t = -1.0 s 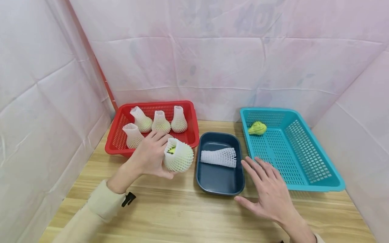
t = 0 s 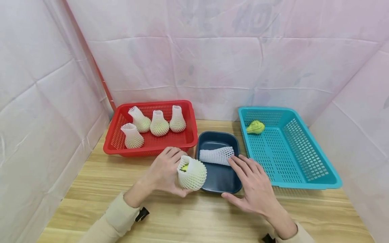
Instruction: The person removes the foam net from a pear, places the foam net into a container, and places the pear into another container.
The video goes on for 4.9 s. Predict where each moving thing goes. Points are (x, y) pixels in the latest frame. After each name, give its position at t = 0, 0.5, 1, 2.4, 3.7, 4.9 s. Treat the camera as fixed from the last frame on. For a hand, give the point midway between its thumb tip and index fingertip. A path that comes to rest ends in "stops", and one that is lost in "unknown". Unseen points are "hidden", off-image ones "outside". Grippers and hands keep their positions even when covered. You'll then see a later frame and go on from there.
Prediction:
green pear: (193, 175) (197, 178) (201, 178) (211, 175) (214, 173) (205, 171)
white foam net: (191, 173) (195, 176) (199, 177) (207, 175) (211, 173) (204, 171)
left hand: (195, 178) (201, 181) (205, 182) (208, 180) (217, 176) (209, 173)
right hand: (231, 178) (222, 179) (220, 179) (217, 176) (218, 173) (226, 173)

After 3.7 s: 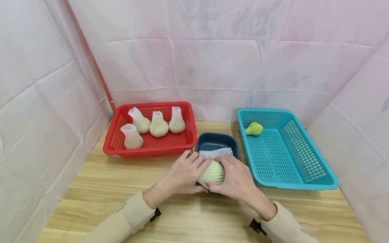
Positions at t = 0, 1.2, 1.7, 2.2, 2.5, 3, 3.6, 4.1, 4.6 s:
green pear: (213, 173) (204, 171) (200, 168) (200, 172) (201, 173) (201, 174) (202, 174) (205, 176) (208, 174)
white foam net: (210, 173) (203, 171) (200, 168) (201, 172) (201, 173) (202, 174) (202, 174) (205, 176) (206, 174)
left hand: (216, 176) (208, 173) (205, 171) (205, 175) (206, 176) (207, 176) (208, 177) stops
right hand: (216, 173) (225, 173) (230, 177) (222, 179) (221, 179) (220, 177) (217, 177) (217, 179) (220, 177)

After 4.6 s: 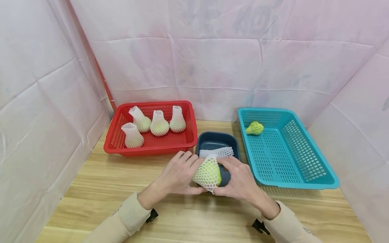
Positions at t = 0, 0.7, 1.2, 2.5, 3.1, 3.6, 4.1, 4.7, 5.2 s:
green pear: (208, 173) (213, 173) (219, 172) (246, 170) (263, 168) (270, 167) (272, 165) (271, 163) (273, 157)
white foam net: (207, 173) (207, 173) (209, 173) (210, 165) (219, 161) (225, 166) (224, 167) (220, 171) (218, 171)
left hand: (211, 176) (207, 175) (202, 174) (200, 167) (210, 164) (218, 166) (218, 166) (217, 168) (212, 170)
right hand: (221, 176) (224, 175) (227, 174) (257, 173) (275, 172) (283, 171) (285, 169) (283, 167) (286, 160)

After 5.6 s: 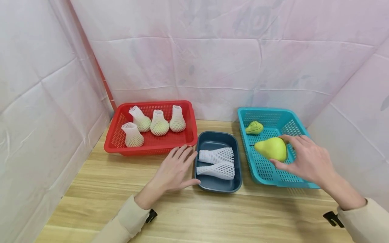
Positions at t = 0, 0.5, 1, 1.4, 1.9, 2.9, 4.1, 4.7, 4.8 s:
green pear: (273, 148) (274, 144) (271, 139) (272, 135) (269, 133) (258, 136) stops
left hand: (204, 168) (197, 169) (192, 170) (188, 170) stops
right hand: (286, 152) (285, 146) (282, 142) (281, 138) (278, 136) (268, 137) (270, 136) (273, 131) (274, 132)

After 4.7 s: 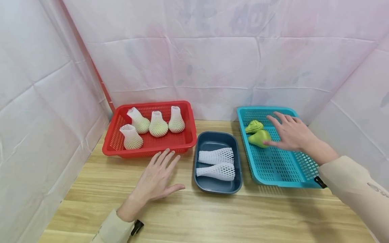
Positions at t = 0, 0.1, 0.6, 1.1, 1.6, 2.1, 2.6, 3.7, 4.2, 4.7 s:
right hand: (274, 130) (274, 132) (270, 144) (266, 156) (259, 164) (254, 166) stops

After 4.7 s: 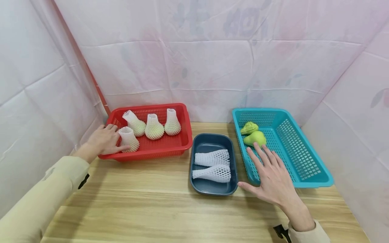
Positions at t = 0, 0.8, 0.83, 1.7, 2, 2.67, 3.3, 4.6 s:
green fruit in white foam net: (129, 140) (133, 141) (133, 141) (139, 141) (138, 138) (143, 133) (158, 141) (184, 169)
left hand: (126, 145) (129, 147) (129, 147) (138, 144) (137, 142) (143, 136) (158, 145) (187, 172)
right hand: (250, 167) (250, 167) (250, 167) (251, 168) (251, 167) (251, 167) (245, 165) (223, 165)

